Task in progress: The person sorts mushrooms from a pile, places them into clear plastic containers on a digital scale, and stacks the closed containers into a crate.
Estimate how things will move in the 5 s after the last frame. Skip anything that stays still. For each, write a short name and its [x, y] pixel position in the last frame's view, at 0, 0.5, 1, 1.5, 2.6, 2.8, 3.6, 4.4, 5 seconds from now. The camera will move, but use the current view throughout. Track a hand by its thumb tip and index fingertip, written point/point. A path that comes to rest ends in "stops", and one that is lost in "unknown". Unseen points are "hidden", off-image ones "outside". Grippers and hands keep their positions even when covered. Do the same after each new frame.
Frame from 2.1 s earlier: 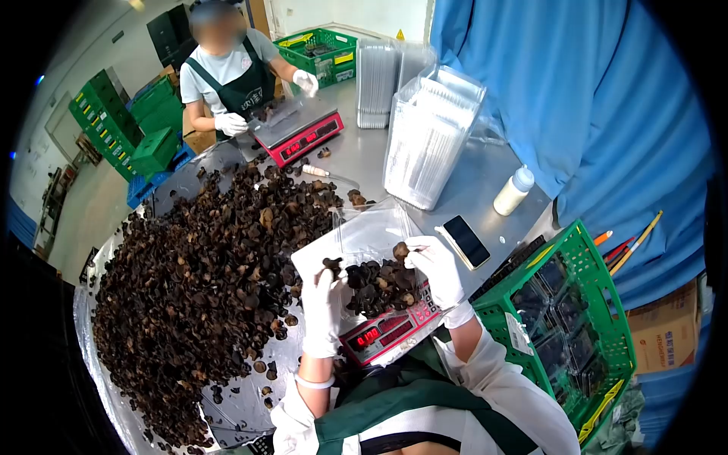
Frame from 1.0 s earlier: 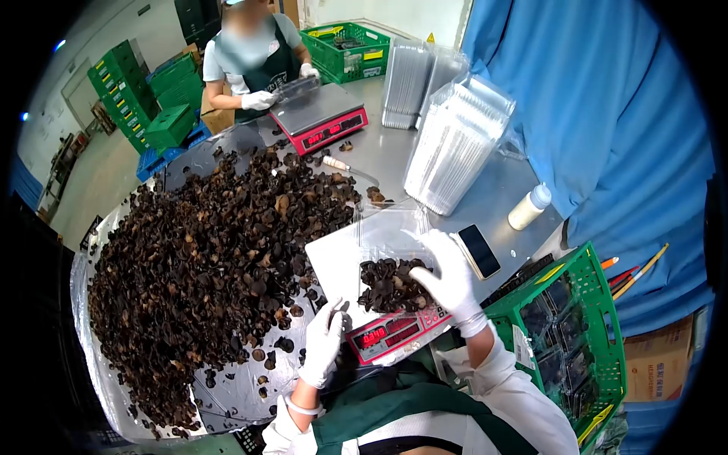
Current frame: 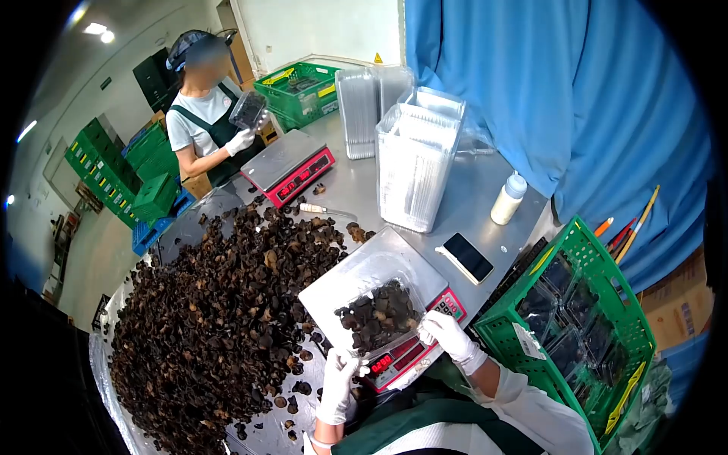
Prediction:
clear plastic clamshell container: [379, 315] [373, 364] [595, 290] [579, 381] hidden hidden hidden hidden hidden
clear plastic clamshell container: hidden hidden hidden hidden [426, 113] [449, 78] [369, 297] stops
small handful of dark mushrooms: hidden hidden hidden hidden hidden hidden [291, 391] [326, 399] [310, 388]
left hand: [356, 359]/[351, 356] [315, 349]/[313, 338] [385, 341]/[382, 320] [359, 342]/[354, 327] [337, 418]/[324, 412] [334, 426]/[323, 420] [287, 424]/[277, 418] [281, 417]/[277, 412] [291, 413]/[281, 407]
right hand: [423, 322]/[421, 329] [413, 338]/[403, 312] [600, 318]/[628, 286] [597, 366]/[596, 369] [439, 134]/[446, 133] [471, 132]/[467, 137] [291, 396]/[284, 384] [325, 405]/[316, 395] [305, 372]/[293, 380]

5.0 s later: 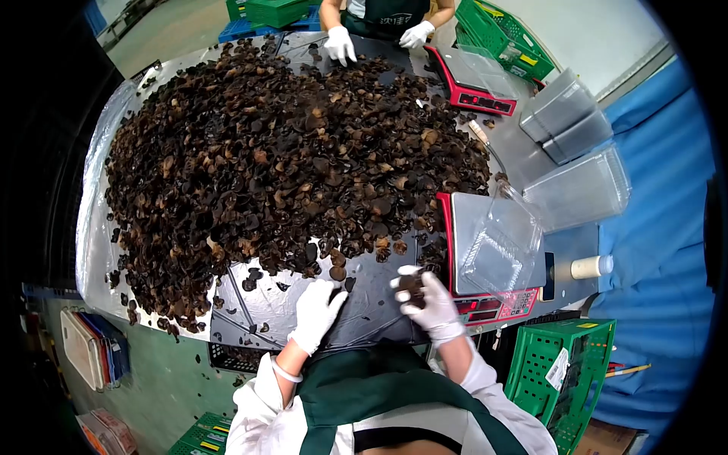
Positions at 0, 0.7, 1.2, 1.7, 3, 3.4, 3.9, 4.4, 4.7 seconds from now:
small handful of dark mushrooms: [412, 289] [506, 270] stops
left hand: [345, 297]/[337, 284] [323, 348]/[318, 341] [285, 333]/[283, 330] [317, 301]/[337, 301] [347, 244]/[354, 219] [338, 297]/[341, 280] [332, 294]/[328, 287] [338, 275]/[331, 269] [307, 296]/[311, 290]
right hand: [428, 271]/[401, 269] [407, 254]/[411, 244] [372, 258]/[378, 245] [338, 317]/[330, 300] [369, 246]/[362, 219] [387, 295]/[381, 276] [374, 308]/[365, 293] [399, 284]/[399, 283] [384, 297]/[383, 290]

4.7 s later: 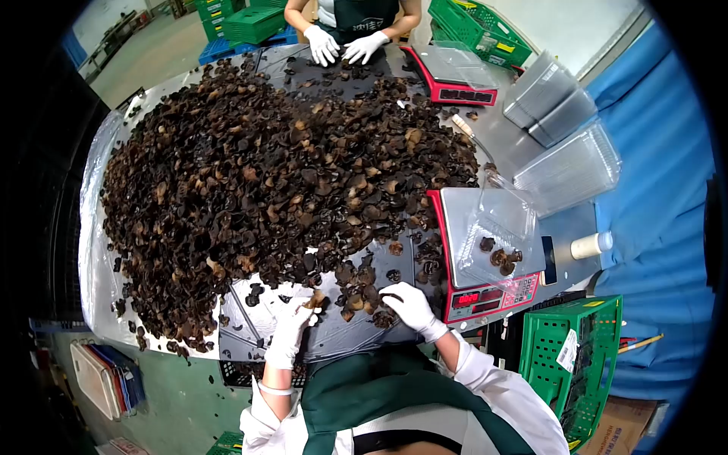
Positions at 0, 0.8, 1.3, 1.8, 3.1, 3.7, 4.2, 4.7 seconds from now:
light brown mushroom piece: [315, 300] [308, 318] [211, 377] hidden hidden hidden hidden hidden
small handful of dark mushrooms: hidden hidden [381, 319] [380, 320] [492, 248] [486, 259] hidden hidden
left hand: [309, 306]/[312, 299] [302, 328]/[307, 316] [213, 380]/[206, 374] [352, 313]/[354, 299] [336, 316]/[330, 312] [321, 331]/[324, 316] [335, 287]/[335, 274] [313, 324]/[312, 309]
right hand: [385, 299]/[383, 292] [389, 283]/[387, 281] [385, 300]/[387, 287] [387, 318]/[387, 309] [498, 251]/[506, 233] [376, 292]/[372, 291] [360, 266]/[360, 259] [389, 312]/[391, 306]

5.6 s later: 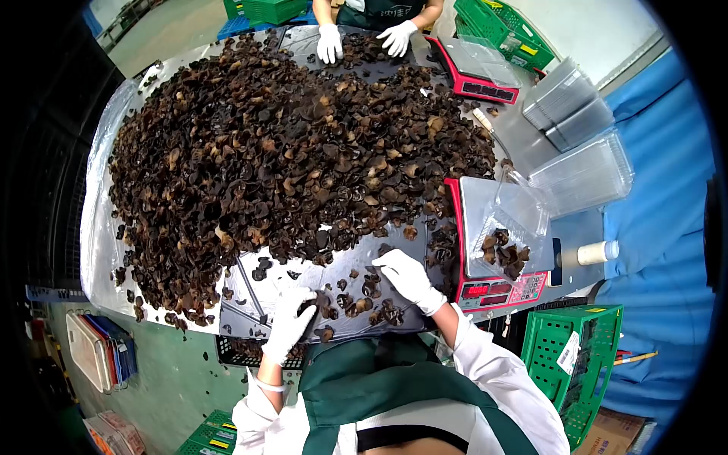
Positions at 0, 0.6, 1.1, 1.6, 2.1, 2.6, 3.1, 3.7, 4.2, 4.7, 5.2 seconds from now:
bunch of dark mushroom scraps: [312, 300] [307, 300] [305, 343] hidden hidden hidden hidden hidden hidden hidden hidden
left hand: [316, 313]/[318, 303] [303, 293]/[305, 294] [276, 330]/[305, 331] [294, 351]/[278, 326] [368, 319]/[370, 293] [344, 296]/[338, 293] [264, 301]/[262, 295] [338, 303]/[338, 291] [317, 293]/[313, 287] [351, 269]/[348, 245] [354, 313]/[360, 299]
right hand: [383, 269]/[377, 263] [356, 272]/[353, 262] [324, 308]/[318, 287] [392, 285]/[390, 277] [390, 305]/[388, 277] [358, 227]/[357, 195] [393, 214]/[393, 195] [394, 286]/[384, 266] [384, 223]/[380, 206] [413, 236]/[412, 219] [404, 302]/[392, 294]

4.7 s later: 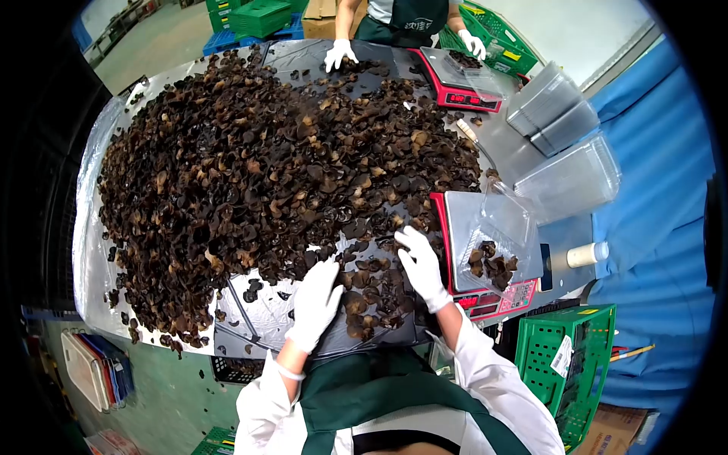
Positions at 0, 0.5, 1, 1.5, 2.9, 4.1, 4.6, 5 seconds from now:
handful of brown mushrooms: hidden hidden hidden [364, 319] [350, 309] [380, 278] [487, 262] [503, 262]
handful of brown mushrooms: hidden hidden hidden [333, 301] [331, 317] [335, 280] [427, 253] [486, 254]
left hand: [340, 289]/[336, 266] [345, 332]/[350, 318] [335, 328]/[334, 315] [288, 319]/[289, 312] [341, 343]/[335, 314] [313, 275]/[334, 268] [409, 232]/[439, 230] [489, 228]/[486, 219]
right hand: [400, 253]/[398, 236] [394, 318]/[381, 311] [357, 335]/[347, 318] [376, 284]/[375, 279] [352, 335]/[336, 301] [400, 264]/[375, 259] [519, 254]/[504, 237] [530, 255]/[525, 237]

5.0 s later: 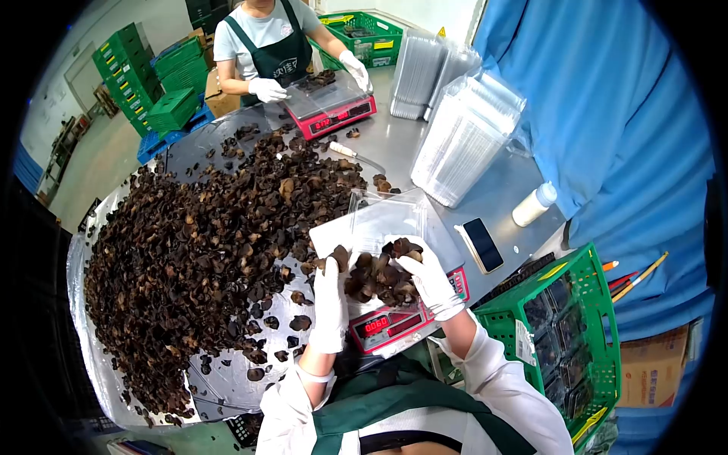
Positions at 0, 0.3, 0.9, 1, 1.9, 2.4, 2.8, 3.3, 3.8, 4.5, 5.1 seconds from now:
clear plastic clamshell container: [384, 253] [384, 253] [384, 253] [384, 253] [384, 253] [384, 253] [384, 253] [384, 265] [377, 285] [350, 354] [523, 318]
small handful of dark mushrooms: hidden hidden [297, 359] [297, 359] [306, 339] [379, 286] [392, 275] hidden hidden hidden hidden
dark round mushroom piece: hidden hidden [252, 375] [252, 375] [249, 367] [281, 334] [295, 335] [284, 344] [284, 344] hidden hidden
left hand: [326, 259]/[338, 244] [350, 267]/[349, 251] [255, 387]/[247, 386] [265, 388]/[249, 383] [256, 374]/[247, 363] [292, 338]/[283, 321] [303, 340]/[293, 326] [331, 299]/[333, 285] [346, 323]/[342, 321] [292, 334]/[292, 327] [371, 307]/[372, 281]
right hand: [402, 260]/[395, 241] [397, 285]/[394, 246] [307, 344]/[296, 331] [300, 338]/[287, 325] [305, 334]/[291, 331] [388, 277]/[379, 265] [449, 252]/[447, 240] [434, 241]/[436, 219] [424, 297]/[417, 306] [390, 330]/[386, 297] [537, 337]/[564, 300]

